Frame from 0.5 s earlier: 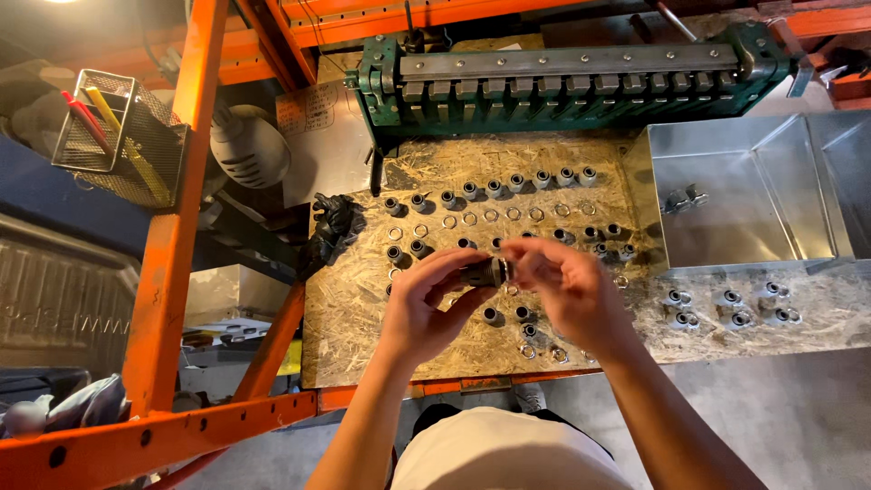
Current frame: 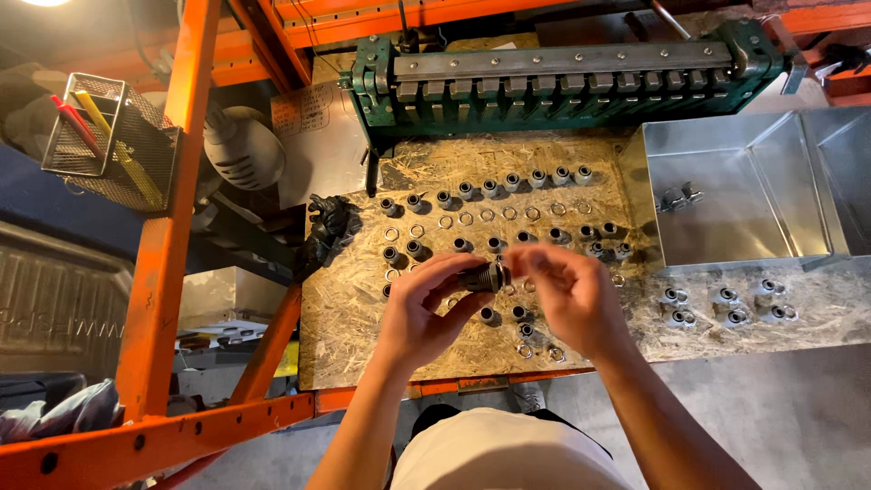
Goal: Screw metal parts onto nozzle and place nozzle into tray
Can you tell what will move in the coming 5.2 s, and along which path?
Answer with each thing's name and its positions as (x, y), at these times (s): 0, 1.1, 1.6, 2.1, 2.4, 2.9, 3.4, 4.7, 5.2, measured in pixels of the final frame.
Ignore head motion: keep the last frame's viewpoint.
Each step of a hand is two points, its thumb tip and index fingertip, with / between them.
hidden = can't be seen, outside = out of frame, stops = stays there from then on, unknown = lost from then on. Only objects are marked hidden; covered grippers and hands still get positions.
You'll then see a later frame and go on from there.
dark threaded nozzle: (480, 278) (479, 275) (480, 271) (486, 273) (483, 268) (487, 265) (511, 269) (556, 244) (528, 242)
thin metal ring nut: (501, 275) (496, 272) (495, 270) (503, 274) (495, 266) (503, 263) (525, 268) (571, 244) (534, 242)
cylindrical metal cap: (489, 316) (489, 316) (489, 316) (489, 316) (489, 316) (489, 316) (489, 316) (479, 289) (504, 246)
left hand: (491, 296)/(484, 262) (493, 291)/(487, 258) (494, 286)/(486, 253) (496, 287)/(494, 256) (488, 284)/(481, 251) (498, 281)/(492, 252) (512, 280)/(519, 260) (488, 296)/(489, 277) (505, 266)/(500, 224)
right hand: (522, 267)/(502, 264) (504, 284)/(501, 263) (506, 279)/(499, 262) (510, 262)/(498, 277) (506, 275)/(495, 259) (510, 265)/(503, 251) (522, 256)/(515, 248) (577, 246)/(570, 224) (541, 256)/(540, 220)

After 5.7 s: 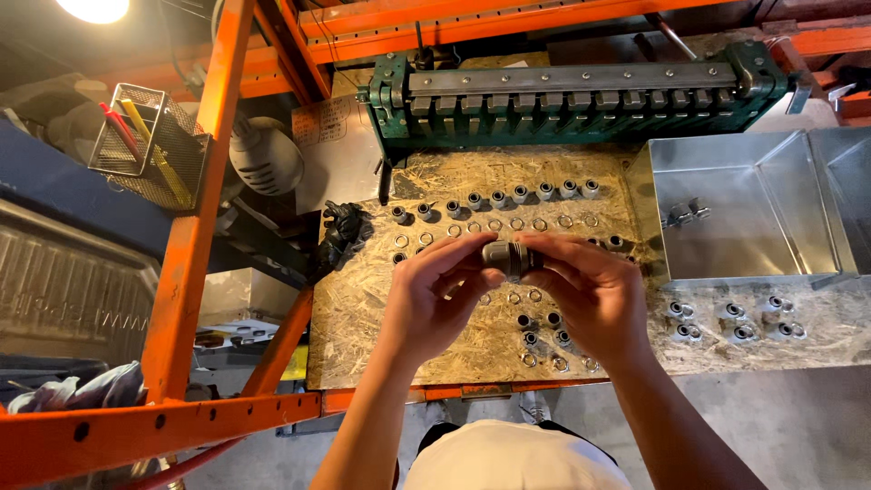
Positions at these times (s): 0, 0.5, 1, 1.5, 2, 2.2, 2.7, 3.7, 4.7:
cylindrical metal cap: (498, 256) (503, 254) (502, 254) (503, 253) (505, 253) (503, 255) (509, 254) (514, 255) (507, 273)
left hand: (497, 275)/(494, 237) (505, 279)/(499, 229) (487, 247)/(498, 244) (504, 282)/(489, 210) (502, 280)/(504, 233) (493, 251)/(509, 249) (518, 284)/(512, 233) (516, 280)/(511, 237) (533, 280)/(521, 260)
right hand: (522, 277)/(526, 242) (531, 263)/(531, 233) (526, 265)/(525, 234) (527, 266)/(526, 233) (528, 263)/(527, 234) (525, 269)/(525, 238) (530, 270)/(531, 238) (536, 272)/(533, 238) (529, 301)/(524, 268)

